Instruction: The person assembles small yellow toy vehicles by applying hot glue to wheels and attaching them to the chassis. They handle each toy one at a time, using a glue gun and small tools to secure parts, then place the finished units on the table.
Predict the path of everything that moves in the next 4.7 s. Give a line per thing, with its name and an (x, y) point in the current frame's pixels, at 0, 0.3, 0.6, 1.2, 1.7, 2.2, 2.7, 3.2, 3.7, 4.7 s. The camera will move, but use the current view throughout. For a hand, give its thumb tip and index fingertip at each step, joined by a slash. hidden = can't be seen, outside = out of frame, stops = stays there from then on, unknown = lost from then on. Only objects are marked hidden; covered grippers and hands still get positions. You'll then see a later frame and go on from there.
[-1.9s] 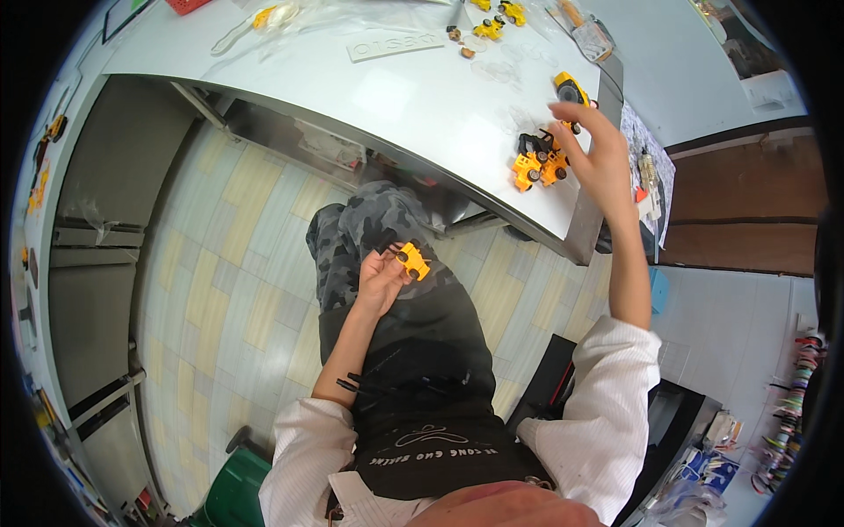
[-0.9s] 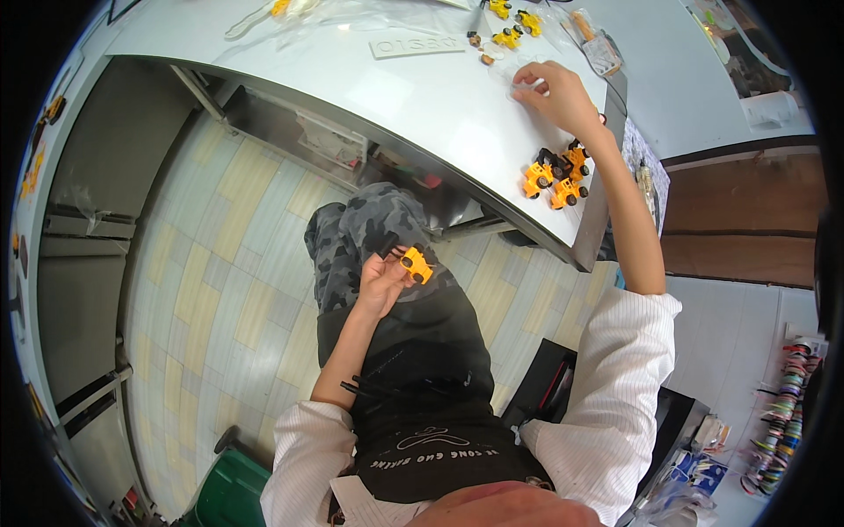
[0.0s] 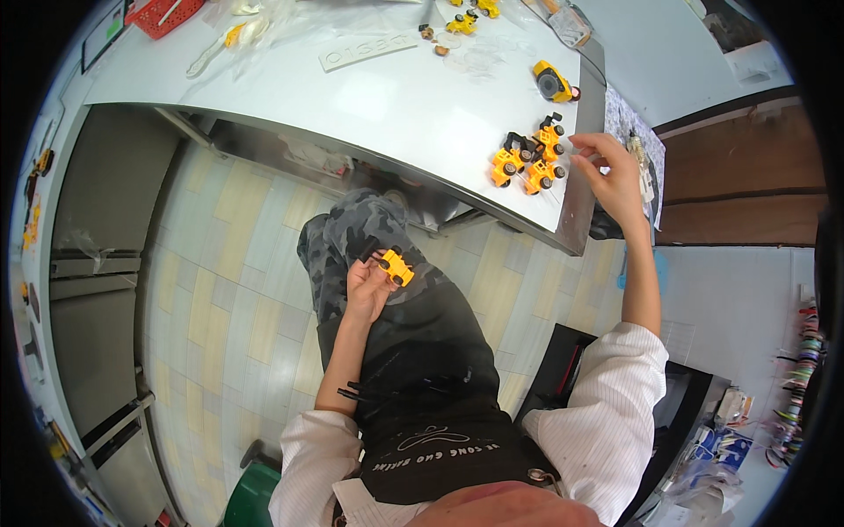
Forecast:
yellow toy bulldozer with black blade: (393, 266) (396, 264) (397, 265) (395, 266) (394, 269) (389, 268) (390, 268) (389, 268) (389, 267) (449, 125)
yellow toy vehicle with black arm: (549, 134) (549, 134) (549, 134) (579, 115) (566, 115) (551, 123) stops
yellow toy with round gray dial: (553, 83) (553, 83) (553, 83) (553, 83) (553, 83) (553, 83) (553, 83) (548, 79) (555, 82) (655, 193)
left hand: (379, 267)/(383, 251) (382, 266)/(383, 250) (384, 266)/(388, 250) (381, 266)/(384, 249) (377, 270)/(380, 254) (376, 268)/(378, 252) (376, 268)/(380, 252) (374, 270)/(376, 253) (374, 270)/(376, 252) (415, 119)/(408, 107)
right hand: (577, 157)/(576, 143) (564, 153)/(565, 147) (564, 150)/(564, 144) (599, 129)/(597, 126) (584, 124)/(579, 128) (564, 137)/(566, 134) (584, 132)/(586, 122) (563, 100)/(565, 83) (570, 103)/(575, 89) (635, 221)/(645, 200)

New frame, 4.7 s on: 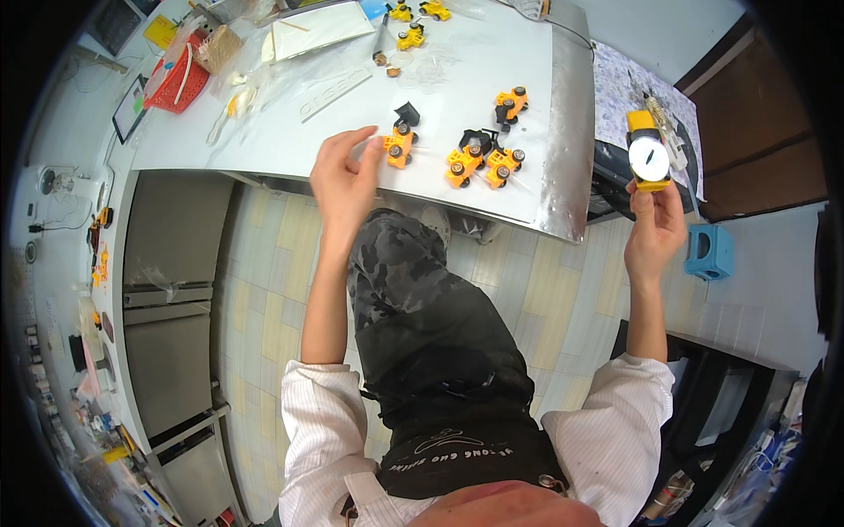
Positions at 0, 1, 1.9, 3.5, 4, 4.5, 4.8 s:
yellow toy with round gray dial: (648, 153) (423, 299) (444, 297) (439, 286) (390, 277) (362, 317) (335, 361)
left hand: (376, 145)/(371, 135) (429, 327)/(438, 284) (454, 316)/(458, 287) (447, 301)/(450, 275) (398, 291)/(394, 261) (375, 329)/(374, 298) (340, 367)/(344, 339)
right hand: (639, 193)/(650, 165) (559, 156)/(556, 142) (536, 129)/(540, 126) (537, 129)/(545, 131) (585, 169)/(586, 157) (390, 306)/(377, 295) (347, 349)/(341, 345)

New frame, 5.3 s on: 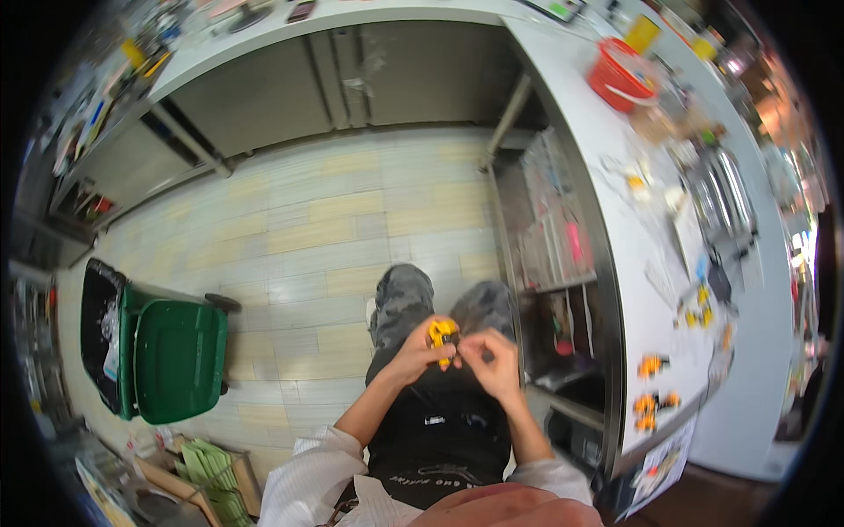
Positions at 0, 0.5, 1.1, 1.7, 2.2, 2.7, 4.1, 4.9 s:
yellow toy with round gray dial: (444, 341) (423, 252) (358, 48) (443, 3) outside outside outside outside
left hand: (455, 348)/(455, 328) (442, 259)/(432, 249) (388, 66)/(370, 43) (469, 19)/(455, 10) (514, 6)/(509, 2) (516, 9)/(512, 6) (505, 1)/(500, 0) outside
right hand: (464, 346)/(465, 343) (450, 258)/(451, 250) (401, 53)/(405, 53) (469, 18)/(474, 28) (517, 11)/(517, 19) (516, 16)/(517, 25) (557, 54)/(555, 63) (551, 64)/(552, 71)

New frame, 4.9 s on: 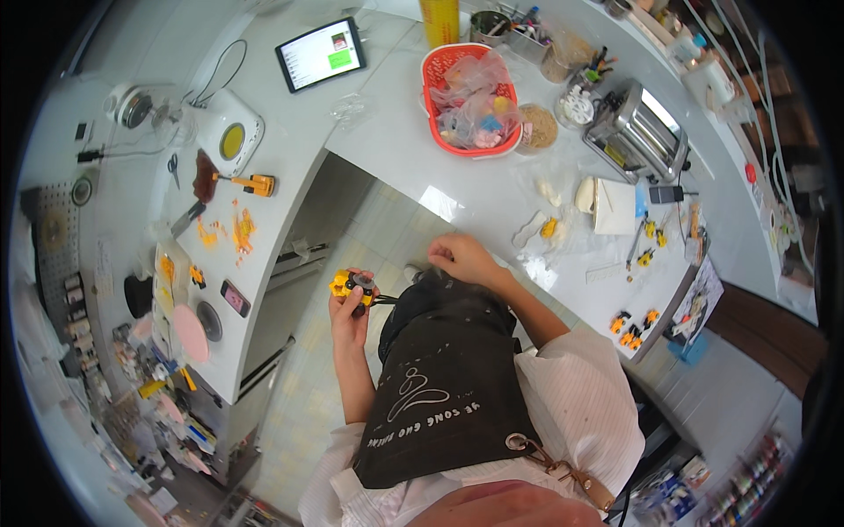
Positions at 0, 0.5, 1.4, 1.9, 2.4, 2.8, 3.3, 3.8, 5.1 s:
yellow toy with round gray dial: (353, 287) (327, 324) (277, 448) (282, 486) (245, 503) (234, 501) (244, 511) (228, 505) (219, 494)
left hand: (359, 289)/(355, 272) (333, 323)/(328, 308) (273, 447)/(271, 439) (279, 486)/(280, 482) (243, 503)/(243, 499) (232, 501)/(233, 498) (243, 512)/(243, 509) (227, 505)/(227, 501) (217, 493)/(219, 492)
right hand: (433, 261)/(437, 256) (403, 280)/(404, 273) (283, 403)/(281, 397) (248, 451)/(248, 449) (241, 465)/(240, 462) (238, 477)/(238, 475) (234, 486)/(233, 484) (212, 481)/(211, 478) (152, 447)/(149, 444)

